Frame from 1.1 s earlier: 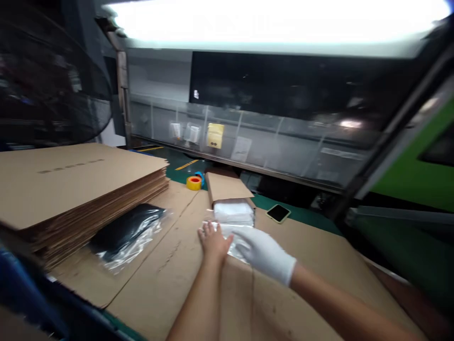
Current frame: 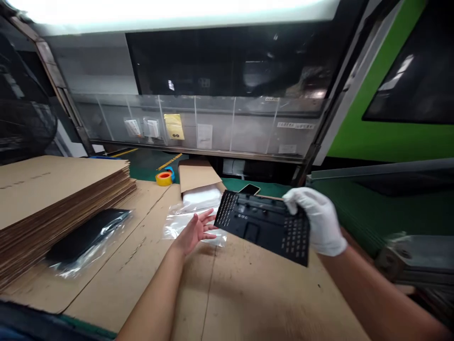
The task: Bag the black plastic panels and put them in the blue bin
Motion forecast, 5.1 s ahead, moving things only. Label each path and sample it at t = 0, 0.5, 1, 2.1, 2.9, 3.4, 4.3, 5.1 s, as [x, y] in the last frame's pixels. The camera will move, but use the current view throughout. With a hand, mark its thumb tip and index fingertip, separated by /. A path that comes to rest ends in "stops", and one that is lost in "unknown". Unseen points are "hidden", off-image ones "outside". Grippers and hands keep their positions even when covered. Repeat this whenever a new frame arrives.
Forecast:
black perforated plastic panel: [262, 224] [216, 207] [221, 225] [222, 223] [237, 201] [226, 212] [223, 223] [219, 224]
left hand: [198, 210]/[214, 211] [199, 212]/[196, 213] [198, 213]/[187, 199] [206, 217]/[200, 213] [204, 217]/[202, 220] [205, 228]/[203, 232] [200, 210]/[198, 213] [195, 210]/[193, 213]
right hand: [292, 190]/[290, 199] [240, 214]/[239, 224] [245, 213]/[243, 212] [242, 215]/[240, 212] [251, 206]/[247, 204] [247, 207]/[242, 206] [243, 211]/[239, 211] [239, 218]/[234, 215]

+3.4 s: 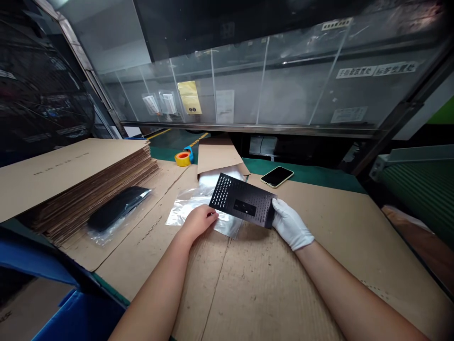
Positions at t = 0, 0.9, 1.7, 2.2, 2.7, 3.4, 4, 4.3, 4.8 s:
black perforated plastic panel: [243, 201] [237, 213] [232, 214] [252, 192] [258, 205] [242, 214] [225, 223] [214, 224] [231, 201]
clear plastic bag: [199, 207] [199, 207] [199, 207] [199, 207] [204, 210] [202, 208] [198, 223] [212, 224] [228, 203]
left hand: [218, 215]/[216, 219] [210, 197]/[209, 198] [205, 195]/[205, 198] [226, 218]/[221, 221] [213, 215]/[214, 219] [214, 217]/[215, 224] [232, 228]/[232, 235] [250, 253]/[247, 257] [218, 221]/[230, 207]
right hand: [271, 197]/[264, 195] [265, 202]/[260, 201] [258, 210]/[253, 204] [278, 197]/[274, 190] [278, 206]/[278, 201] unknown

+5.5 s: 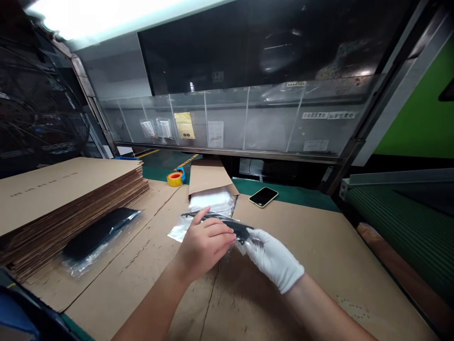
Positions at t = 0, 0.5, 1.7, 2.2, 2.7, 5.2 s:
black perforated plastic panel: [223, 225] [233, 271] [107, 219] [142, 186] [169, 160] [118, 239]
clear plastic bag: [223, 227] [231, 268] [101, 218] [141, 185] [171, 160] [116, 242]
left hand: [232, 237]/[237, 239] [228, 201]/[223, 204] [183, 189]/[188, 186] [131, 198]/[126, 184] [173, 189]/[167, 168] unknown
right hand: [246, 229]/[241, 222] [246, 239]/[240, 225] unknown

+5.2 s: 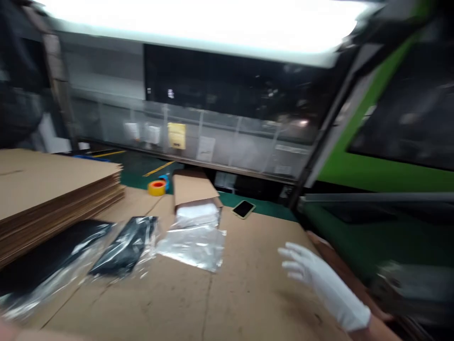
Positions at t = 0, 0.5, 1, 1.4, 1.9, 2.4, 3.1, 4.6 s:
black perforated plastic panel: hidden [361, 213] [292, 227] [235, 230] [238, 192] [241, 192] [244, 194] [223, 197]
right hand: [289, 255]/[287, 244] [363, 199]/[360, 203] [299, 212]/[299, 207] [254, 212]/[248, 200] [273, 188]/[269, 176] stops

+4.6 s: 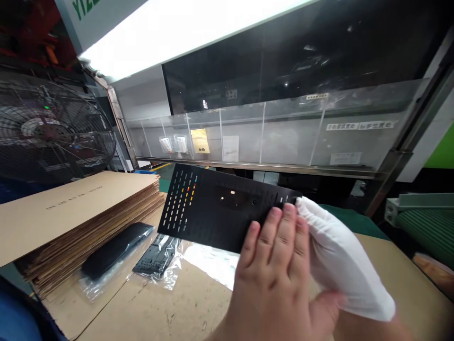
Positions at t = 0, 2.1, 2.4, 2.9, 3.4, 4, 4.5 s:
black perforated plastic panel: [228, 210] [263, 209] [257, 209] [257, 206] [243, 197] [235, 220] [233, 220]
left hand: [338, 293]/[307, 219] [214, 204]/[211, 187] [215, 201]/[203, 194] [217, 224]/[203, 180] [242, 220]/[238, 197] [235, 209]/[215, 188] [237, 214]/[212, 191]

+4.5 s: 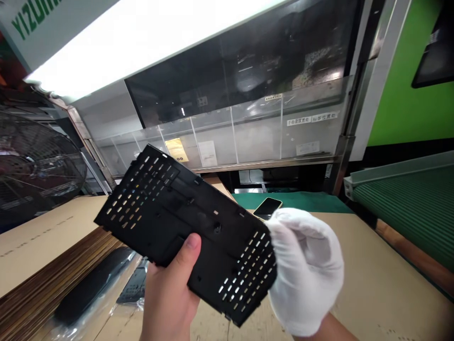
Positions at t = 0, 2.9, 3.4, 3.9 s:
black perforated plastic panel: [188, 232] hidden [241, 215] hidden

